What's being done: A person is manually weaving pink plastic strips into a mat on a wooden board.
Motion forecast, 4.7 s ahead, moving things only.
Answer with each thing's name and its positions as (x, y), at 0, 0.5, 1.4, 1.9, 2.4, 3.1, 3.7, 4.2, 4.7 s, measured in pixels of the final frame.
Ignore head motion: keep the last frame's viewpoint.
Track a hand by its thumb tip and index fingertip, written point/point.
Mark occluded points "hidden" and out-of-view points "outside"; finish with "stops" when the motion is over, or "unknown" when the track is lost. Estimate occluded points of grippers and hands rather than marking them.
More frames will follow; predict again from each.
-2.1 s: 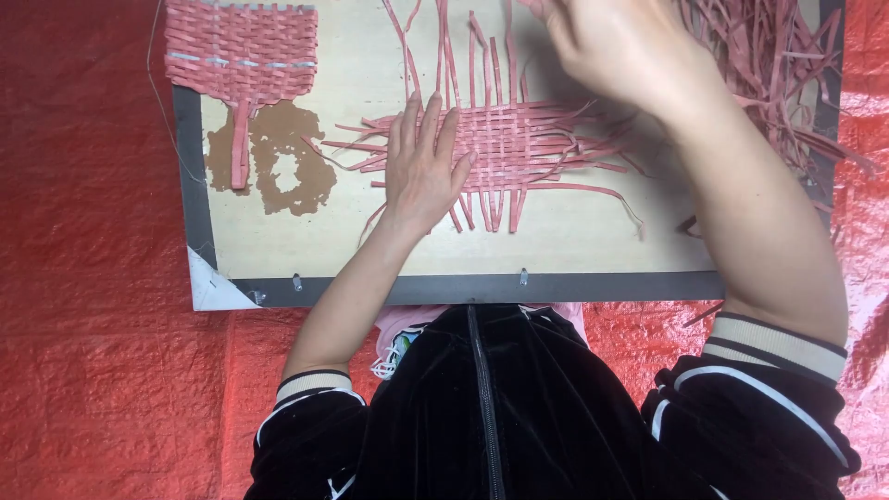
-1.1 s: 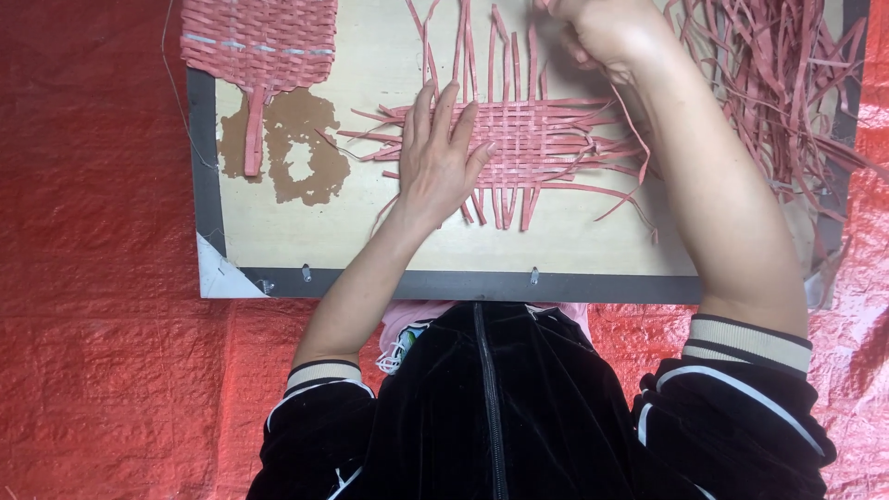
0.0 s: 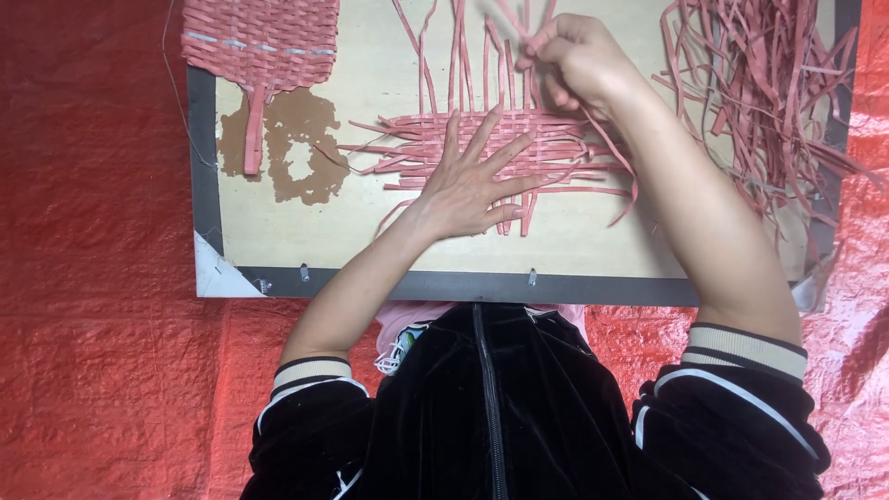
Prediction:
pink plastic strip: (583, 108) (554, 103) (527, 99) (506, 94) (503, 90) (496, 92) (496, 92) (489, 92) (508, 97)
left hand: (527, 209)/(545, 172) (525, 208)/(545, 172) (525, 210)/(540, 175) (525, 210)/(542, 175) (527, 212)/(544, 174) (527, 212)/(543, 176) (527, 212)/(545, 172) (527, 211)/(544, 173) (524, 206)/(502, 146)
right hand: (546, 45)/(535, 50) (537, 56)/(527, 54) (513, 43)/(505, 38) (488, 55)/(479, 54) (491, 51)/(484, 46) (482, 56)/(474, 53) (480, 50)/(472, 49) (472, 60)/(462, 62) (490, 66)/(482, 70)

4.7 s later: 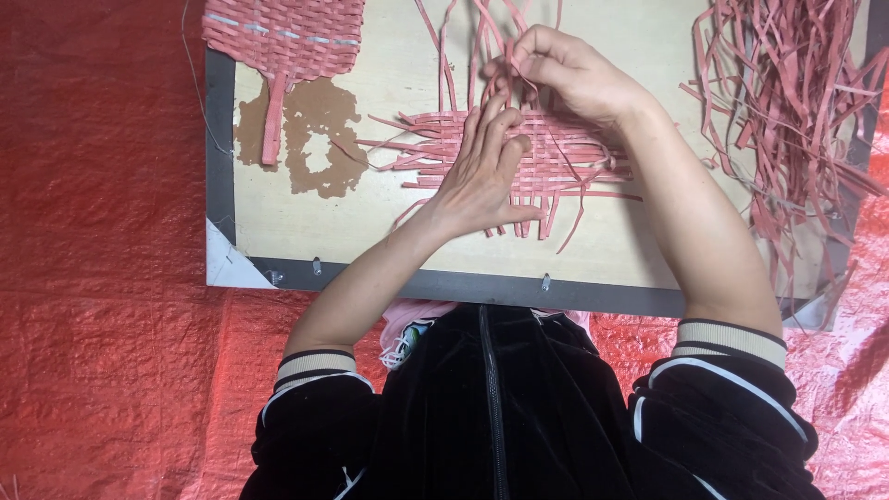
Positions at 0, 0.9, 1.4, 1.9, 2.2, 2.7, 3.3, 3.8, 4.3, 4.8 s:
pink plastic strip: (536, 97) (556, 181) (550, 204) (544, 219) (566, 242) (679, 127) (552, 62) (551, 66) (530, 48) (559, 20)
left hand: (539, 209)/(523, 147) (540, 183)/(549, 120) (529, 186)/(555, 137) (539, 186)/(558, 151) (541, 190)/(554, 154) (518, 165)/(554, 150) (525, 171)/(551, 148) (519, 173)/(545, 148) stops
right hand: (521, 65)/(513, 68) (520, 189)/(524, 189) (515, 214)/(520, 205) (515, 250)/(515, 245) (530, 258)/(531, 258) (681, 145)/(645, 124) (514, 60)/(505, 52) (483, 48)/(469, 48) (461, 51)/(427, 45) (464, 44)/(469, 42)

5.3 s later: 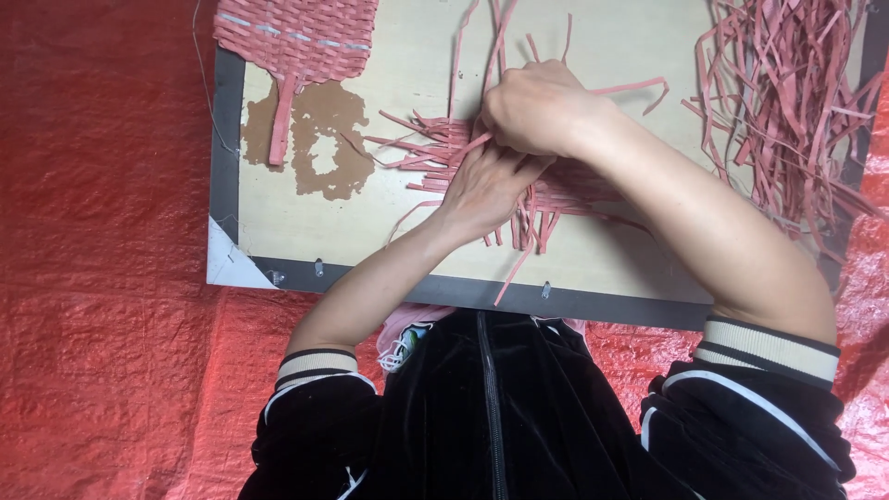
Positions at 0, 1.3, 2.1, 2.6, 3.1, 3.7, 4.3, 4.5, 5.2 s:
pink plastic strip: (569, 99) (541, 106) (557, 112) (567, 117) (555, 122) (549, 119) stops
left hand: (529, 176)/(555, 150) (538, 175)/(528, 122) (533, 165)/(520, 102) (535, 169)/(513, 111) (533, 166)/(519, 113) (525, 163)/(523, 120) (535, 169)/(520, 123) (535, 171)/(520, 123) (499, 147)/(476, 97)
right hand: (506, 122)/(512, 124) (465, 97)/(450, 105) unknown

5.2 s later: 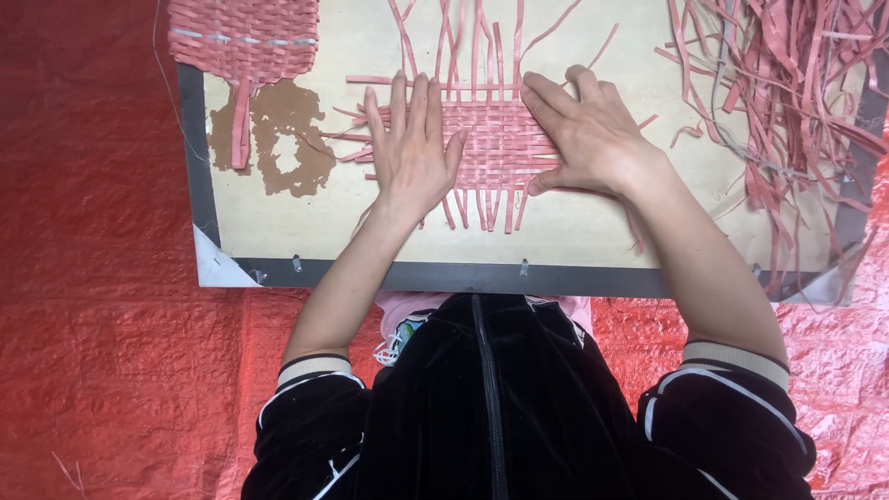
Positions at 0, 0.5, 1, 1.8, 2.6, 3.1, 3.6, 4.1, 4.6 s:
left hand: (463, 129)/(429, 81) (462, 126)/(437, 90) (462, 126)/(454, 91) (480, 140)/(454, 90) (486, 133)/(476, 93) (485, 131)/(483, 93) (502, 145)/(484, 94) (506, 152)/(482, 91) (494, 142)/(482, 89)
right hand: (534, 196)/(530, 86) (533, 191)/(524, 87) (531, 188)/(526, 99) (519, 192)/(513, 87) (509, 194)/(505, 96) (518, 198)/(527, 105) (517, 198)/(510, 103) (578, 96)/(589, 55) (494, 162)/(504, 106)

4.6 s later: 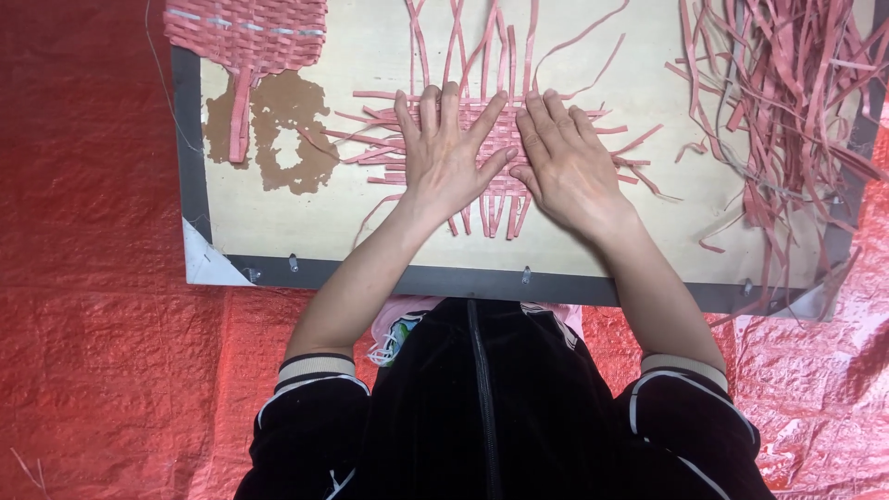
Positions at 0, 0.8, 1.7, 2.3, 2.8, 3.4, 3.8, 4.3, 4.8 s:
left hand: (512, 145)/(502, 90) (474, 131)/(454, 99) (406, 187)/(403, 152) (448, 127)/(451, 87) (485, 145)/(470, 98) (490, 137)/(477, 96) (491, 139)/(478, 95) (490, 140)/(471, 98) (490, 140)/(484, 95)
right hand: (512, 166)/(526, 110) (504, 174)/(520, 109) (509, 179)/(523, 117) (508, 179)/(521, 115) (504, 179)/(519, 114) (501, 179)/(517, 114) (535, 162)/(542, 100) (534, 194)/(535, 117) (538, 213)/(531, 114)

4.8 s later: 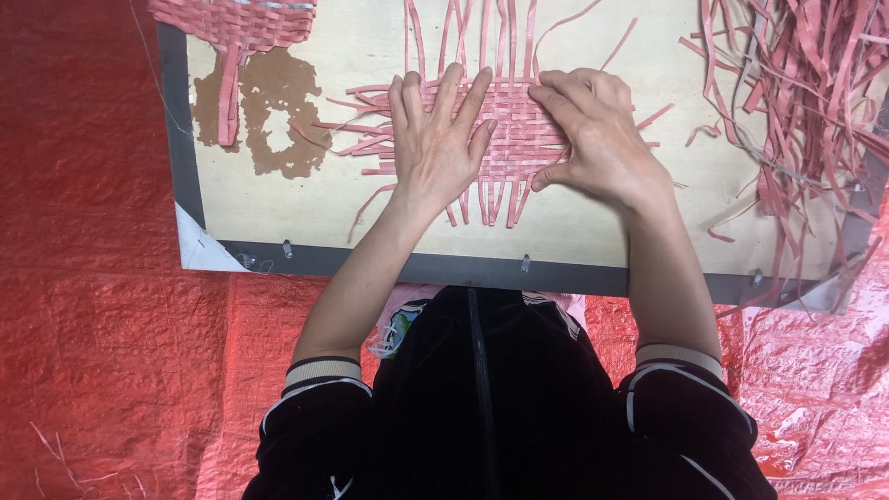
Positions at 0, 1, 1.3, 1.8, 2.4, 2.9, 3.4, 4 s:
left hand: (489, 116)/(482, 66) (528, 152)/(501, 70) (522, 147)/(500, 66) (522, 146)/(499, 66) (526, 152)/(499, 70) (525, 152)/(498, 67) (522, 159)/(497, 66) (528, 161)/(497, 71)
right hand: (540, 195)/(533, 86) (544, 146)/(560, 61) (549, 152)/(534, 135) (551, 162)/(532, 132) (531, 180)/(518, 129) (547, 165)/(542, 89) (536, 172)/(535, 85) (550, 140)/(540, 89)

